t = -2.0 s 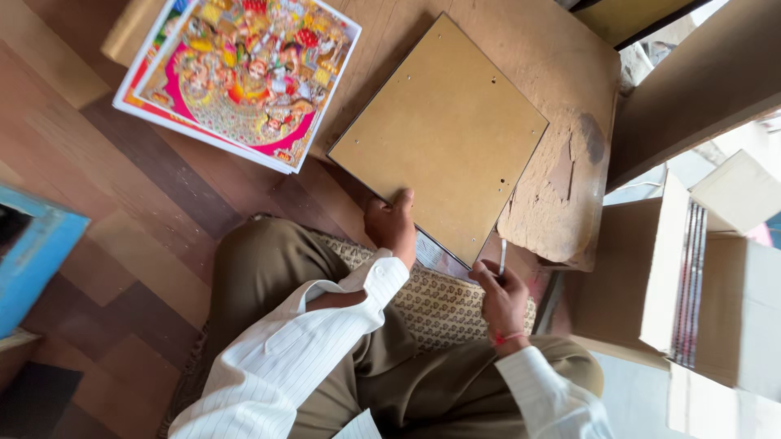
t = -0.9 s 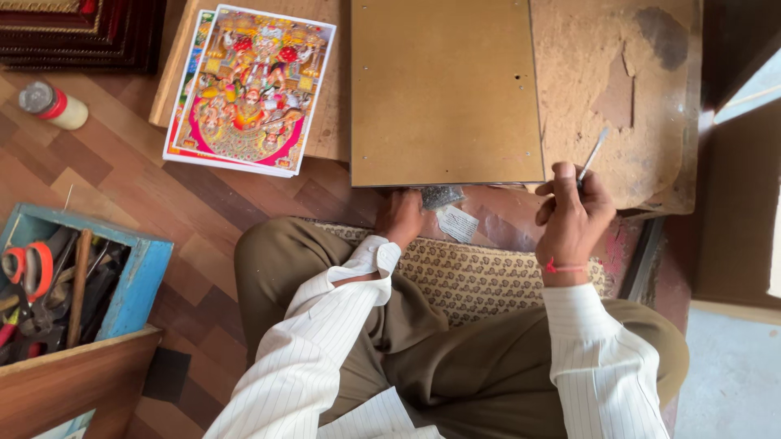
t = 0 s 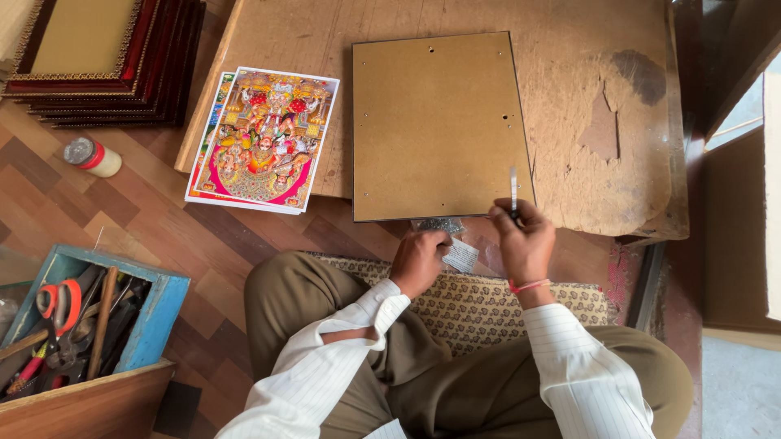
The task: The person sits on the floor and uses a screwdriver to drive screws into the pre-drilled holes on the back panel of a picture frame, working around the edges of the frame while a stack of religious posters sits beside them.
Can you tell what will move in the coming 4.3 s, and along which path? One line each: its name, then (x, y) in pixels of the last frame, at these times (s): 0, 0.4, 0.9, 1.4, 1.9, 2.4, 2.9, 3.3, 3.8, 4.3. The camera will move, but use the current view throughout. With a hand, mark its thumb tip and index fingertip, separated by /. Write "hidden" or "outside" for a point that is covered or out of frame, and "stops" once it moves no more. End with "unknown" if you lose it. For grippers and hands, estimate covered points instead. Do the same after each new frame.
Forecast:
screwdriver with black handle: (514, 202) (470, 218) (470, 226) (469, 225) (466, 226) (466, 226) (471, 224) (471, 225) (472, 225) (487, 215)
left hand: (444, 243)/(448, 243) (440, 212)/(441, 206) (437, 219)/(440, 212) (436, 221)/(436, 219) (432, 219)/(430, 218) (436, 221)/(432, 215) (439, 218)/(439, 214) (439, 219)/(436, 216) (441, 218)/(437, 214) (445, 213)/(443, 208)
right hand: (494, 207)/(496, 200) (454, 234)/(458, 210) (453, 237)/(455, 219) (452, 236)/(454, 219) (449, 238)/(451, 221) (451, 238)/(453, 221) (455, 236)/(457, 221) (453, 237)/(455, 221) (456, 238)/(458, 221) (478, 228)/(480, 213)

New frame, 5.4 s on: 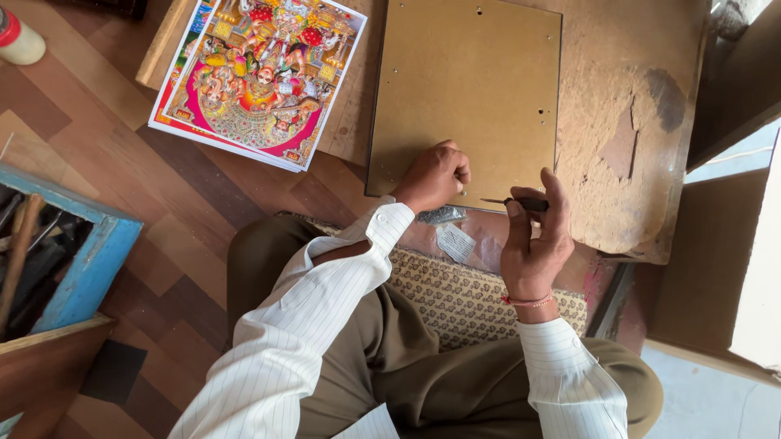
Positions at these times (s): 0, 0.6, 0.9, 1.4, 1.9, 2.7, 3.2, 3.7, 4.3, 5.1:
screwdriver with black handle: (515, 202) (500, 200) (498, 200) (498, 199) (497, 192) (509, 214) (528, 212) (545, 212) (553, 211) (564, 209)
small metal screw: (464, 193) (467, 201) (465, 201) (467, 200) (473, 199) (486, 199) hidden hidden hidden hidden
left hand: (458, 185)/(458, 181) (456, 187)/(459, 191) (454, 189)/(457, 192) (457, 188)/(460, 193) (459, 189)/(468, 197) (474, 185)/(479, 192) (500, 190)/(501, 198) (513, 200)/(508, 208) (520, 204)/(518, 211) (528, 206)/(528, 220)
right hand: (516, 203)/(548, 171) (508, 197)/(532, 167) (505, 197)/(528, 168) (501, 195)/(524, 168) (500, 185)/(517, 158) (510, 216)/(521, 213) (535, 213)/(535, 214) (550, 208)/(552, 214) (556, 212)/(553, 212) (570, 213)/(574, 215)

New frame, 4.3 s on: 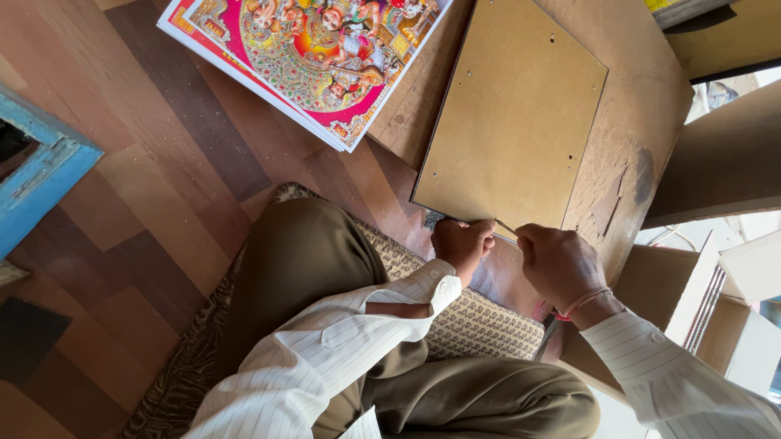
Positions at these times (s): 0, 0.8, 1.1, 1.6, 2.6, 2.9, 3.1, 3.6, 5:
screwdriver with black handle: (519, 237) (526, 237) (539, 243) (535, 243) (541, 241) (541, 241) (533, 239) (543, 240) (541, 242)
left hand: (493, 222)/(488, 228) (498, 225)/(494, 238) (499, 225)/(497, 231) (535, 236)/(549, 253) (493, 225)/(499, 242) (496, 224)/(502, 245) (497, 225)/(504, 243) (499, 225)/(502, 247) (501, 222)/(510, 234)
right hand: (522, 239)/(517, 237) (532, 243)/(532, 244) (537, 234)/(527, 240) (540, 220)/(534, 220) (554, 242)/(543, 239) (539, 250)/(537, 231) (553, 267)/(531, 234) (545, 243)/(543, 241) (557, 266)/(541, 236)

